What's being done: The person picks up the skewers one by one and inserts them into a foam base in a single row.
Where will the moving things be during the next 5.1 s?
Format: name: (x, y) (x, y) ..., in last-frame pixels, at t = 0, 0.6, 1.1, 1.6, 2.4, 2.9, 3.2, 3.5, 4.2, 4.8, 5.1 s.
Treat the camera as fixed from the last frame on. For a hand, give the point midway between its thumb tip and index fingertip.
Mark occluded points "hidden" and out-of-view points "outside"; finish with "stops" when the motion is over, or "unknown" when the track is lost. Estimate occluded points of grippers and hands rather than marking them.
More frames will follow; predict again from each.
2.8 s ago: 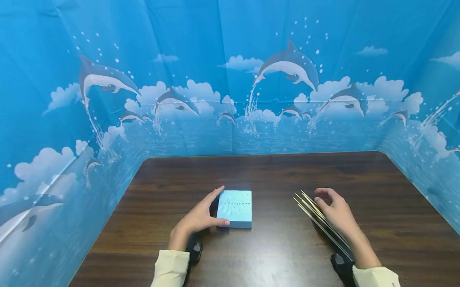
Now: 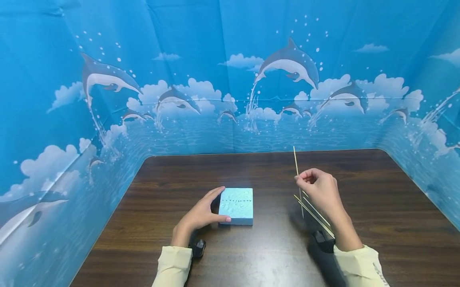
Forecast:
thin bamboo skewer: (298, 182) (253, 171) (228, 174) (222, 175) (221, 181) stops
right hand: (295, 180) (249, 172) (224, 176) (218, 178) (217, 186) (218, 185) (243, 184) (270, 186) (314, 190) (320, 205) (321, 208)

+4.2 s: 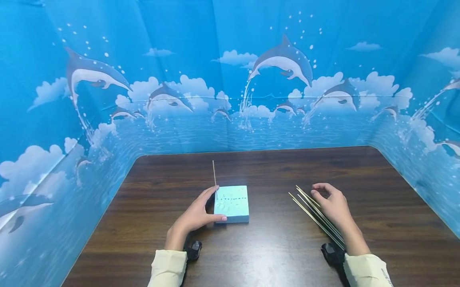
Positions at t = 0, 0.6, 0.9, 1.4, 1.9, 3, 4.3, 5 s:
thin bamboo skewer: hidden hidden (325, 209) (326, 209) (325, 207) (286, 171) (222, 174) (219, 181)
right hand: (308, 188) (314, 202) (315, 205) (319, 207) (319, 204) (283, 176) (219, 180) (218, 187)

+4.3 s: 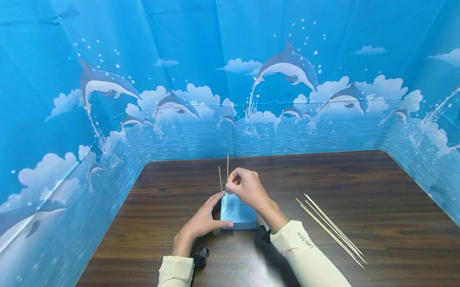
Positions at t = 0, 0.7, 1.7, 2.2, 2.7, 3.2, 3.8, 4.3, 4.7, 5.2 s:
thin bamboo skewer: (334, 225) (334, 225) (334, 225) (334, 225) (334, 225) (335, 224) (334, 223) (335, 224) (334, 218) (296, 196)
right hand: (225, 185) (223, 192) (285, 186) (320, 192) (324, 207) (323, 217) (323, 220) (321, 220) (325, 213) unknown

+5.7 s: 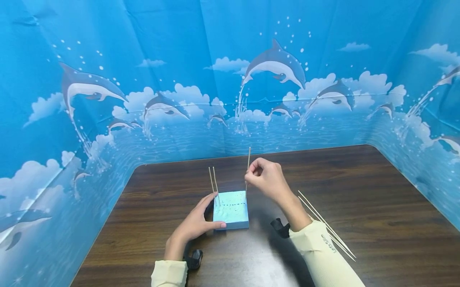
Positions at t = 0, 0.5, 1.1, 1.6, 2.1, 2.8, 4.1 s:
thin bamboo skewer: (248, 173) (226, 177) (222, 183) (221, 187) stops
right hand: (246, 176) (223, 180) (220, 186) (219, 191) (225, 189) (296, 187) (319, 216)

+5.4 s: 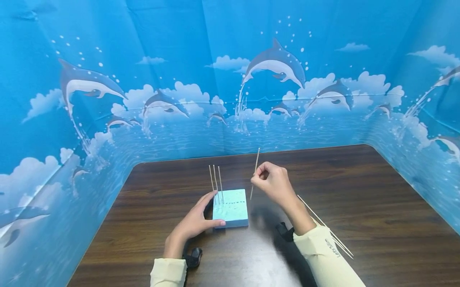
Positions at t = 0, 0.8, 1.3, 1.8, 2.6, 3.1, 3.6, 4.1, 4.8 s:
thin bamboo skewer: (254, 174) (229, 177) (225, 185) stops
thin bamboo skewer: (326, 225) (326, 225) (326, 225) (326, 225) (326, 225) (326, 224) (326, 220) (297, 183) (239, 175)
right hand: (253, 178) (227, 183) (223, 192) unknown

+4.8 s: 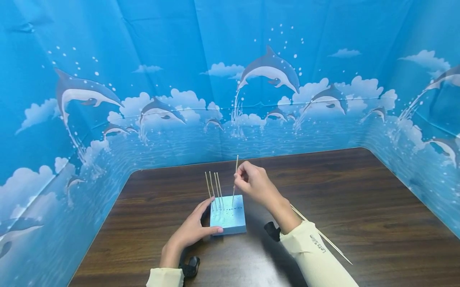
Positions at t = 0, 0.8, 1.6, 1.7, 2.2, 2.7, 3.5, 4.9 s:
thin bamboo skewer: (235, 180) (227, 185) (223, 190) stops
thin bamboo skewer: hidden hidden hidden hidden hidden (318, 231) (321, 226) (262, 180)
right hand: (234, 178) (225, 183) (221, 191) (225, 191) (291, 196) (308, 213) (309, 223) (260, 180)

